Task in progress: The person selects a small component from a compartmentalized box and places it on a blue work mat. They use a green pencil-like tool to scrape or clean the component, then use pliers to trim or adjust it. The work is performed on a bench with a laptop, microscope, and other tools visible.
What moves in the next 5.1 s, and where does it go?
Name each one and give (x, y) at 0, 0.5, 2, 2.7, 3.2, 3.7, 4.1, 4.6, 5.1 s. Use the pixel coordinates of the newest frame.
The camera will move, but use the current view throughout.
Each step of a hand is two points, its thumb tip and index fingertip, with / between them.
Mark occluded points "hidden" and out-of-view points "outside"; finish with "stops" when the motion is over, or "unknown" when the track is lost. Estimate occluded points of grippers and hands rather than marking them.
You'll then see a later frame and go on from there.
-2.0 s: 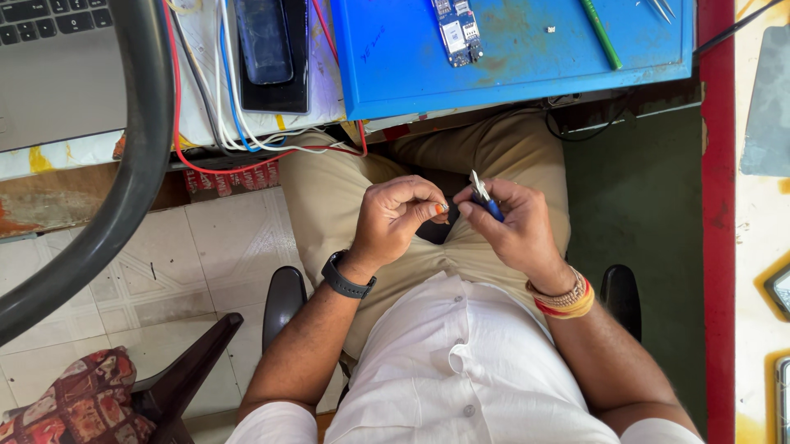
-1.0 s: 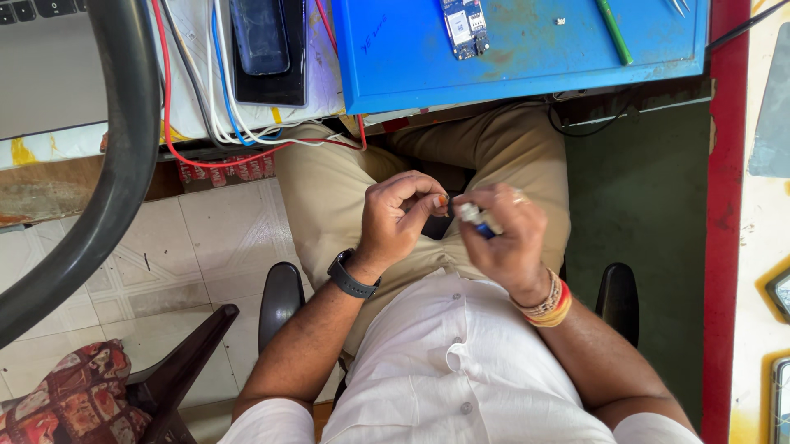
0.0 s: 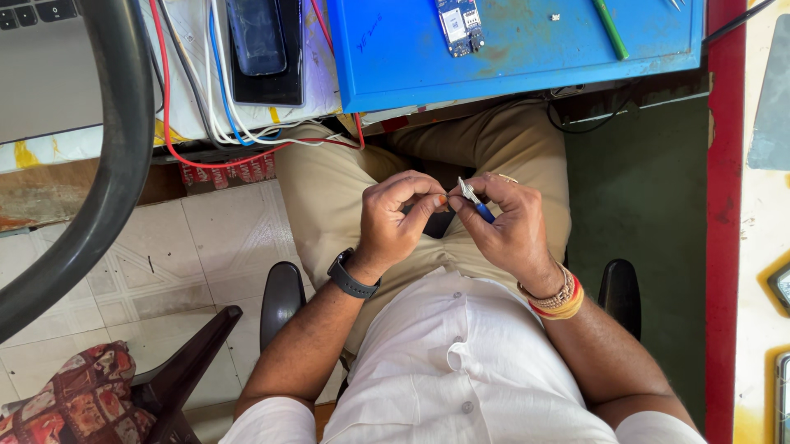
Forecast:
right hand: (455, 201)/(458, 192) (455, 198)/(454, 197) (463, 222)/(463, 208) (464, 222)/(470, 206) (464, 221)/(468, 206) (465, 222)/(467, 206) (465, 222)/(469, 207) (468, 224)/(472, 225) (483, 201)/(465, 207)

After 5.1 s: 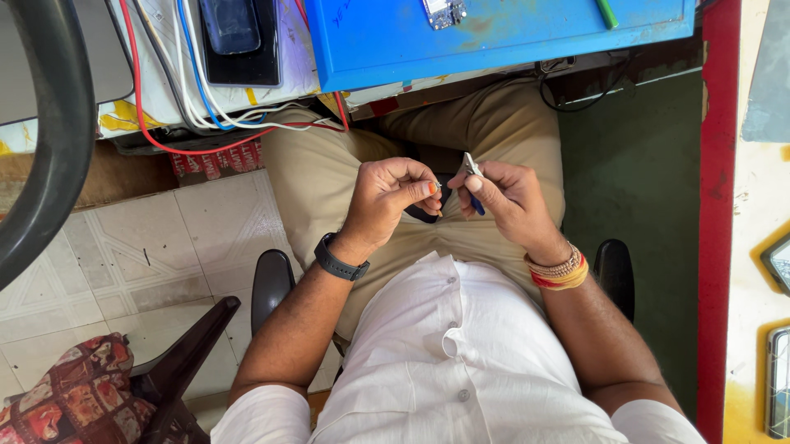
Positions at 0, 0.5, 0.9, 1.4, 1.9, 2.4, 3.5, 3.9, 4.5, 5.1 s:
blue-handled cutting pliers: (474, 180) (466, 171) (467, 170) (466, 184) (469, 182) (471, 188) (475, 181) (486, 138) (499, 78) outside
tiny metal component: (438, 185) (440, 188) (441, 188) (438, 187) (441, 188) (442, 191) (444, 182) (446, 146) (459, 83) hidden
left hand: (431, 182)/(433, 185) (433, 185)/(436, 188) (434, 185)/(437, 188) (432, 183)/(435, 186) (432, 185)/(435, 188) (434, 189)/(438, 190) (436, 178)/(440, 180) (437, 142)/(443, 145) (444, 80)/(454, 85) outside
right hand: (471, 180)/(454, 187) (448, 184)/(446, 188) (450, 182)/(445, 184) (447, 191)/(449, 183) (446, 192)/(449, 182) (447, 190)/(449, 184) (450, 184)/(452, 173) (450, 145)/(458, 137) (470, 86)/(470, 83) outside

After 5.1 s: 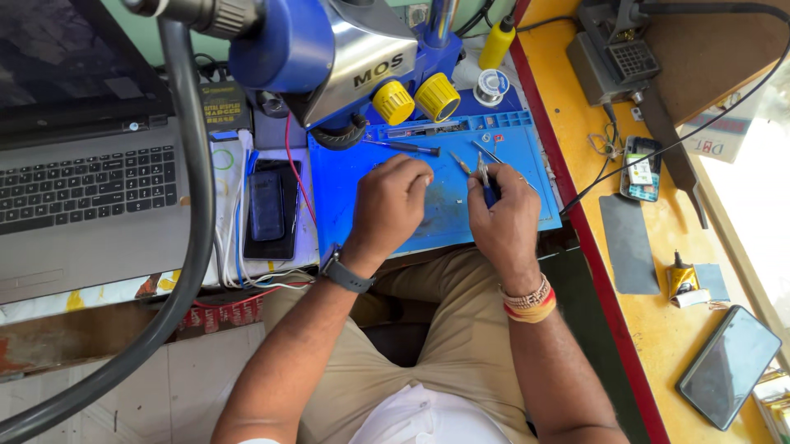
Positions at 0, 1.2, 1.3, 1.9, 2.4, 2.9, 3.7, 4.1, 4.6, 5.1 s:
blue-handled cutting pliers: (485, 183) (404, 338) (402, 339) (405, 334) (408, 337) (407, 320) (393, 238) stops
tiny metal component: hidden (386, 323) (386, 323) (388, 321) (392, 323) (392, 307) (377, 228) stops
left hand: (424, 178)/(426, 176) (380, 320)/(386, 317) (379, 319)/(385, 316) (381, 319)/(388, 317) (387, 320)/(392, 319) (387, 302)/(393, 302) (372, 225)/(380, 224) stops
right hand: (471, 179)/(482, 173) (403, 354)/(399, 314) (402, 354)/(398, 314) (407, 352)/(403, 313) (411, 357)/(406, 318) (412, 338)/(409, 302) (396, 255)/(395, 223) stops

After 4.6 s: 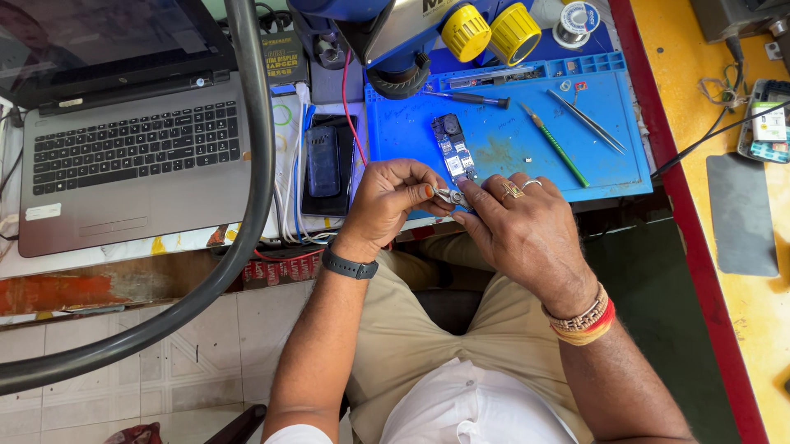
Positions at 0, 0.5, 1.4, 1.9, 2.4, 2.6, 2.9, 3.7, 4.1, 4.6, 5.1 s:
right hand: (458, 219)/(462, 183) (456, 219)/(460, 182) (456, 220)/(462, 187) (456, 221)/(461, 183) (455, 222)/(459, 187) (455, 221)/(460, 187) (455, 220)/(463, 192) (456, 222)/(466, 197) stops

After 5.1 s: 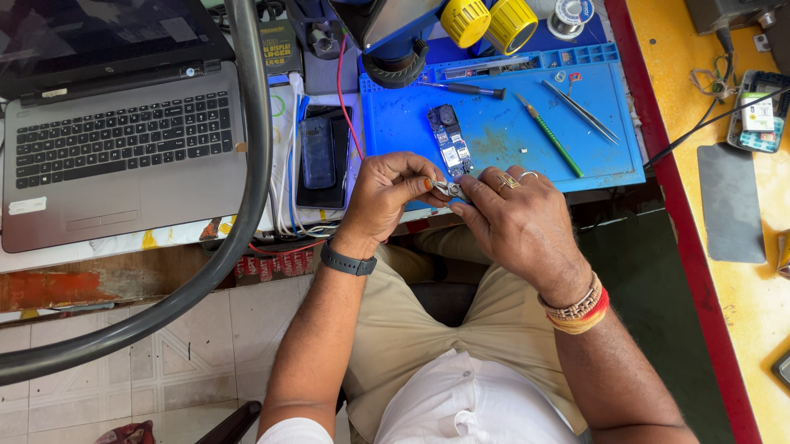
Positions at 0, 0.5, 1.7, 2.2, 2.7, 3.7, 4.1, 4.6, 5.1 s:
blue-handled cutting pliers: (454, 190) (460, 187) (465, 187) (457, 181) (455, 181) (474, 195) (468, 194) stops
tiny metal component: (434, 183) (435, 179) (439, 180) (433, 175) (434, 174) (449, 187) stops
right hand: (454, 210)/(464, 186) (459, 205)/(460, 176) (465, 207)/(466, 170) (457, 199)/(462, 161) (456, 196)/(461, 160) (470, 212)/(478, 182) (465, 213)/(475, 180) (463, 214)/(472, 184) (465, 216)/(474, 189)

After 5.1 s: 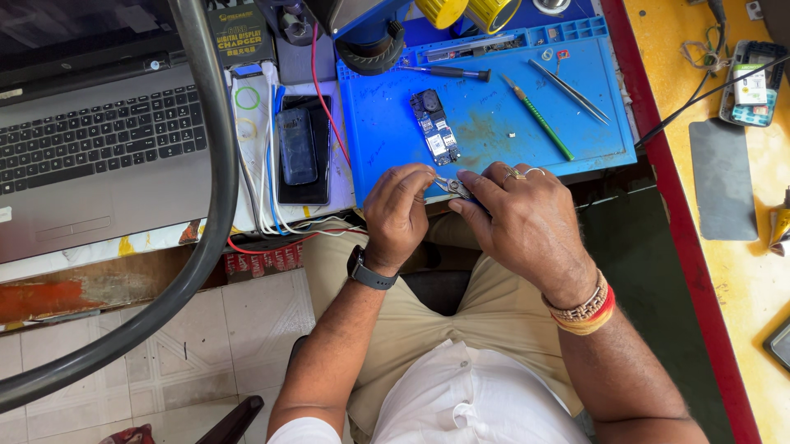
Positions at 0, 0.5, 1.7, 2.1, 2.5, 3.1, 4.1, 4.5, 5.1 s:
blue-handled cutting pliers: (456, 187) (455, 189) (456, 192) (455, 192) (455, 192) (458, 183) (437, 179) stops
tiny metal component: (436, 179) (436, 180) (435, 182) (436, 184) (436, 184) (432, 176) (420, 173) stops
left hand: (425, 178)/(428, 171) (421, 181)/(428, 175) (420, 184)/(430, 177) (421, 184)/(429, 177) (421, 183)/(429, 178) (417, 172)/(418, 173) (410, 170)/(414, 170) stops
right hand: (453, 206)/(462, 177) (454, 209)/(462, 180) (454, 212)/(465, 189) (455, 212)/(465, 189) (454, 212)/(463, 189) (456, 204)/(460, 170) (441, 201)/(445, 170) (442, 201)/(447, 171) (442, 193)/(441, 162)

